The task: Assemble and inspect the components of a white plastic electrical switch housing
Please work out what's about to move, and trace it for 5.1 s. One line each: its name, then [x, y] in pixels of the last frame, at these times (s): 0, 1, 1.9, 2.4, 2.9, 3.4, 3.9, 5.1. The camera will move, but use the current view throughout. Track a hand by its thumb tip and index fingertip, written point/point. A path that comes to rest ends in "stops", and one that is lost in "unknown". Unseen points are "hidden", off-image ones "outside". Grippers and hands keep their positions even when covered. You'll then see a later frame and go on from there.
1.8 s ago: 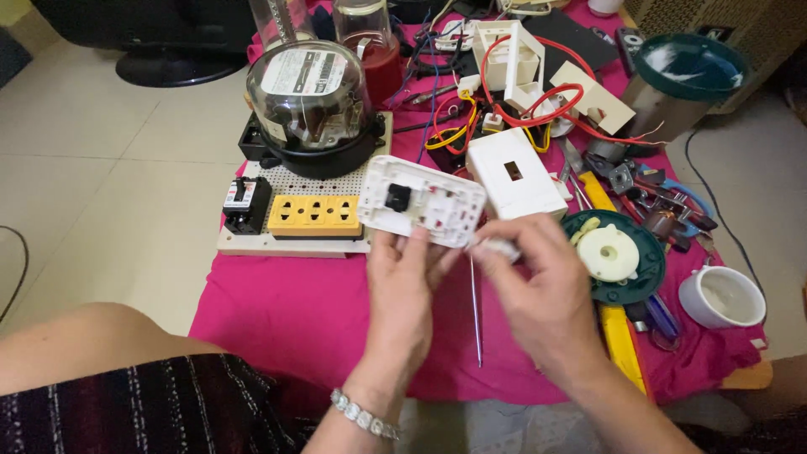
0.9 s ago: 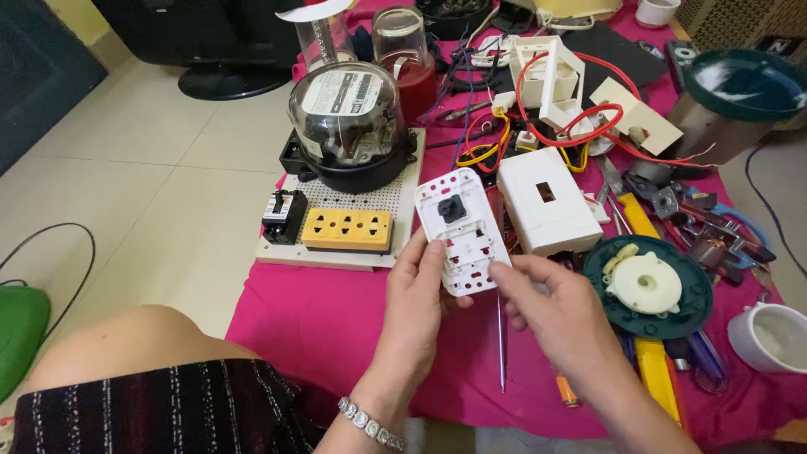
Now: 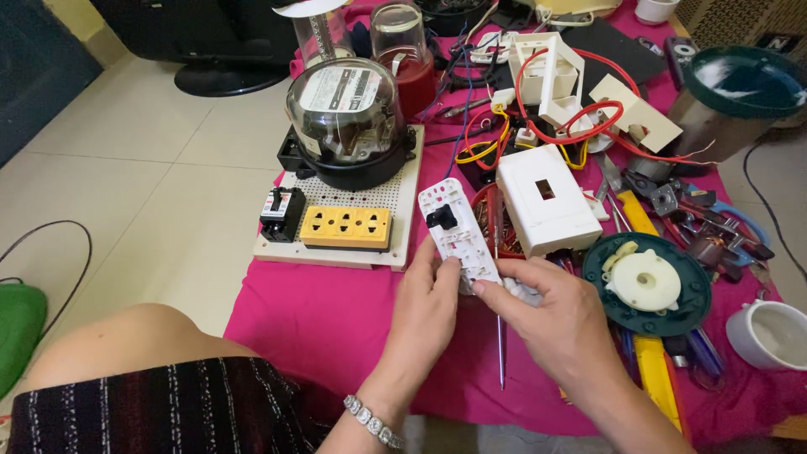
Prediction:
white socket plate with switch: [459, 235] [504, 210] [437, 220] [440, 221] [441, 251] [431, 206] stops
small white tissue wad: [522, 291] [543, 286] [501, 305] [503, 302] [521, 291] [573, 261] [583, 258] hidden
left hand: [452, 259]/[465, 236] [452, 244]/[463, 239] [439, 236]/[446, 215] [453, 241]/[452, 218] [461, 258]/[455, 248] [450, 219]/[439, 217] [445, 209]/[427, 237] [469, 232]/[447, 210]
right hand: [481, 286]/[482, 268] [523, 249]/[520, 258] [463, 299]/[456, 254] [467, 295]/[456, 252] [485, 282]/[483, 246] [531, 254]/[537, 228] [555, 241]/[552, 222] [519, 224]/[577, 184]

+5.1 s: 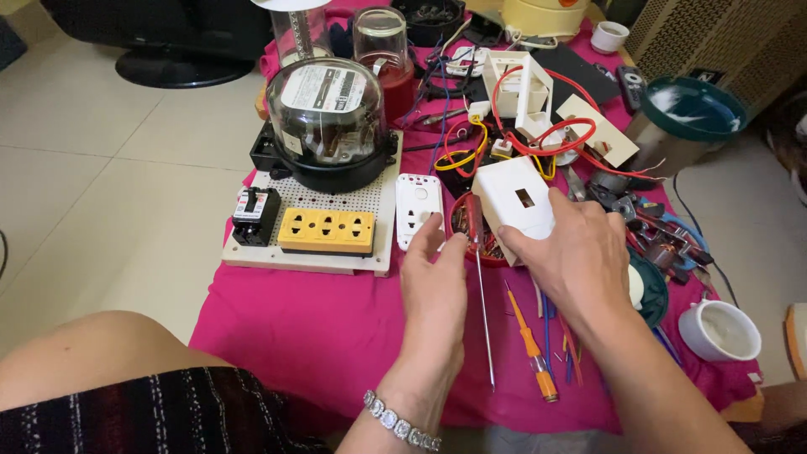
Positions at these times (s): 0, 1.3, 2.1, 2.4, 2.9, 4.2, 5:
white plastic switch housing box: [517, 206] [465, 276] [435, 272] [476, 296] [489, 265] [470, 263] [467, 266]
small white tissue wad: hidden [520, 252] [482, 284] [516, 261] [551, 226] [467, 238] [452, 236]
left hand: [460, 238]/[434, 216] [452, 244]/[441, 235] [398, 225]/[380, 225] [453, 236]/[431, 227] [508, 267]/[478, 220] [502, 285]/[485, 223] [491, 281]/[483, 241]
right hand: [501, 231]/[553, 194] [519, 258]/[513, 224] [467, 296]/[460, 265] [498, 266]/[504, 250] [549, 226]/[556, 210] [479, 247]/[475, 232] [463, 242]/[455, 223]

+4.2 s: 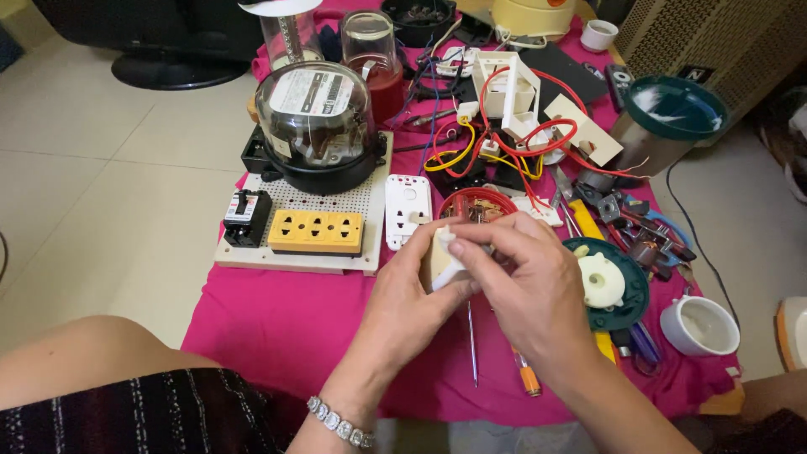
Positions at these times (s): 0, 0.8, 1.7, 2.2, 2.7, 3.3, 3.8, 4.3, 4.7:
white plastic switch housing box: [448, 261] [445, 264] [449, 260] [447, 263] [447, 263] [449, 264] [435, 273] stops
small white tissue wad: [445, 237] [430, 235] [485, 246] [475, 233] [474, 228] [461, 223] [462, 256] [476, 260] [455, 252]
left hand: [479, 283]/[464, 223] [468, 279]/[462, 239] [461, 294]/[455, 227] [458, 289]/[451, 229] [458, 295]/[454, 220] [460, 296]/[456, 225] [425, 302]/[418, 231] [428, 310]/[416, 265] [438, 315]/[418, 270]
right hand: [457, 246]/[453, 231] [440, 241]/[433, 222] [489, 240]/[472, 218] [460, 237]/[455, 222] [460, 227]/[456, 216] [465, 223]/[462, 221] [468, 253]/[460, 246] [469, 258]/[466, 250] [454, 250]/[450, 245]

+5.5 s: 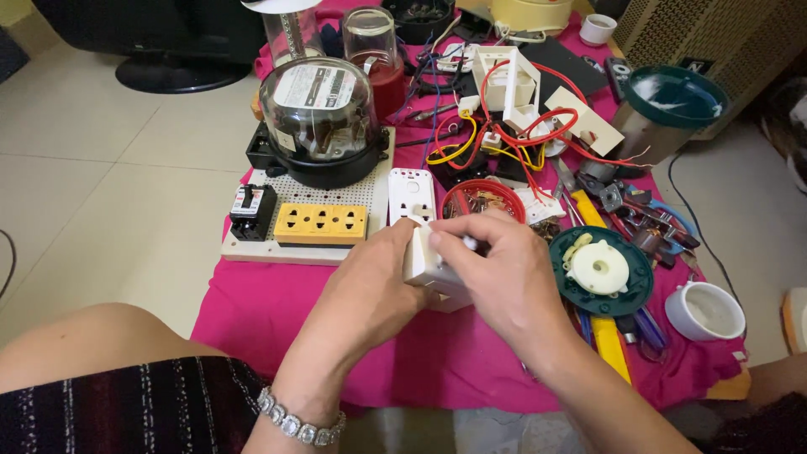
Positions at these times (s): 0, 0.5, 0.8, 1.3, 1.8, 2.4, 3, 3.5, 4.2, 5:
white plastic switch housing box: [435, 267] [440, 267] [439, 267] [439, 267] [437, 268] [434, 269] [407, 275] [450, 243] stops
small white tissue wad: [445, 240] [469, 241] [464, 253] [478, 254] [460, 242] [477, 256] [452, 267] [462, 221] [482, 221] [448, 225]
left hand: [423, 290]/[425, 266] [431, 299]/[417, 256] [432, 296]/[421, 252] [430, 298]/[420, 247] [431, 301]/[412, 257] [427, 299]/[411, 255] [425, 316]/[430, 255] [477, 263]/[453, 231] [466, 263]/[444, 221] [473, 266]/[463, 223]
right hand: [436, 238]/[430, 229] [482, 232]/[474, 227] [471, 244]/[468, 220] [481, 260]/[479, 250] [465, 251]/[466, 245] [479, 255]/[484, 259] [452, 264]/[449, 262] [466, 229]/[467, 223] [488, 223]/[482, 217] [457, 222]/[443, 212]

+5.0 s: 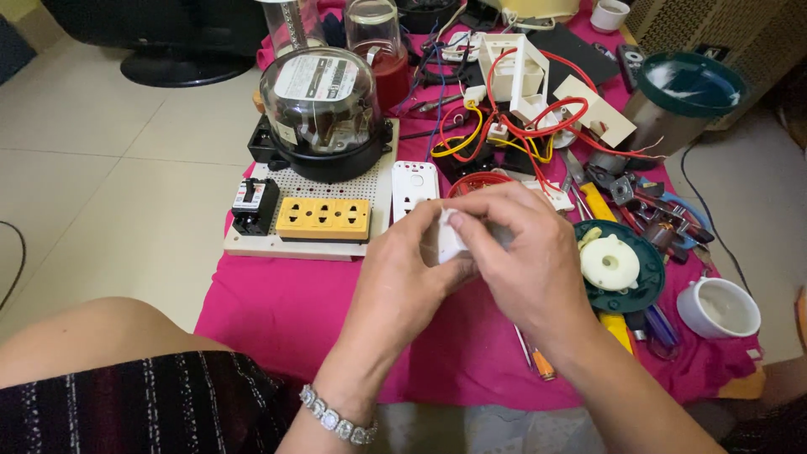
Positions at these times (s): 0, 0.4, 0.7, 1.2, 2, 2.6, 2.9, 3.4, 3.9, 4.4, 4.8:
small white tissue wad: [449, 218] [452, 230] [469, 227] [502, 210] [469, 233] [452, 222] [471, 225] [513, 188] [473, 212] [417, 252] [418, 253]
left hand: [475, 261]/[465, 216] [466, 253]/[447, 214] [468, 258]/[447, 213] [464, 263]/[448, 208] [454, 272]/[442, 245] [452, 279]/[437, 255] [457, 261]/[436, 237] [412, 202]/[405, 201] [399, 213]/[412, 221] [386, 205]/[391, 214] [406, 210]/[400, 215]
right hand: [458, 216]/[444, 205] [465, 232]/[458, 225] [477, 230]/[471, 222] [507, 202]/[501, 197] [472, 231]/[467, 225] [459, 223]/[449, 213] [480, 225]/[474, 217] [517, 191]/[518, 180] [475, 213]/[474, 207] [419, 257]/[420, 249] [427, 251]/[423, 239]

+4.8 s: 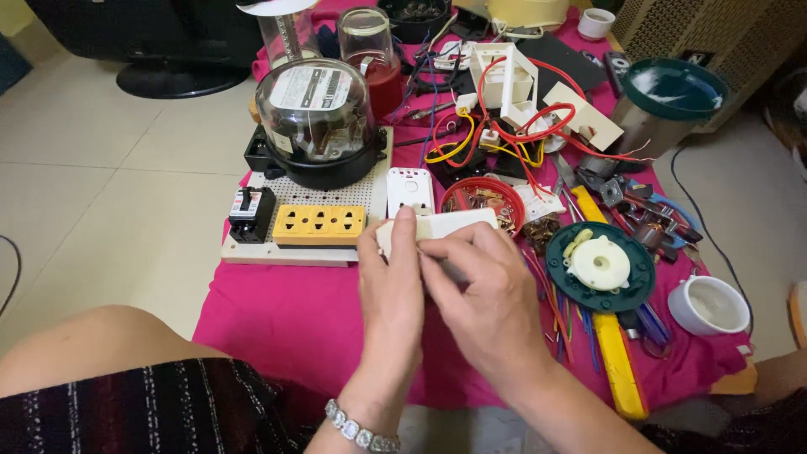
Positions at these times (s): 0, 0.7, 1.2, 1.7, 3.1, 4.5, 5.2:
white plastic switch housing box: [441, 235] [430, 232] [431, 224] [454, 226] [474, 252] [448, 279] [454, 270]
small white tissue wad: [415, 258] [416, 259] [501, 213] [503, 191] [465, 213] [438, 223] [461, 220]
left hand: [403, 217]/[397, 222] [377, 213]/[370, 219] [365, 188]/[379, 209] [436, 207]/[386, 198] [482, 293]/[462, 208] [418, 212]/[462, 219] [425, 210]/[465, 218]
right hand: [424, 256]/[419, 245] [421, 263]/[423, 250] [506, 208]/[502, 205] [497, 191]/[495, 184] [476, 216]/[470, 205] [442, 233]/[439, 218] [463, 225]/[462, 221]

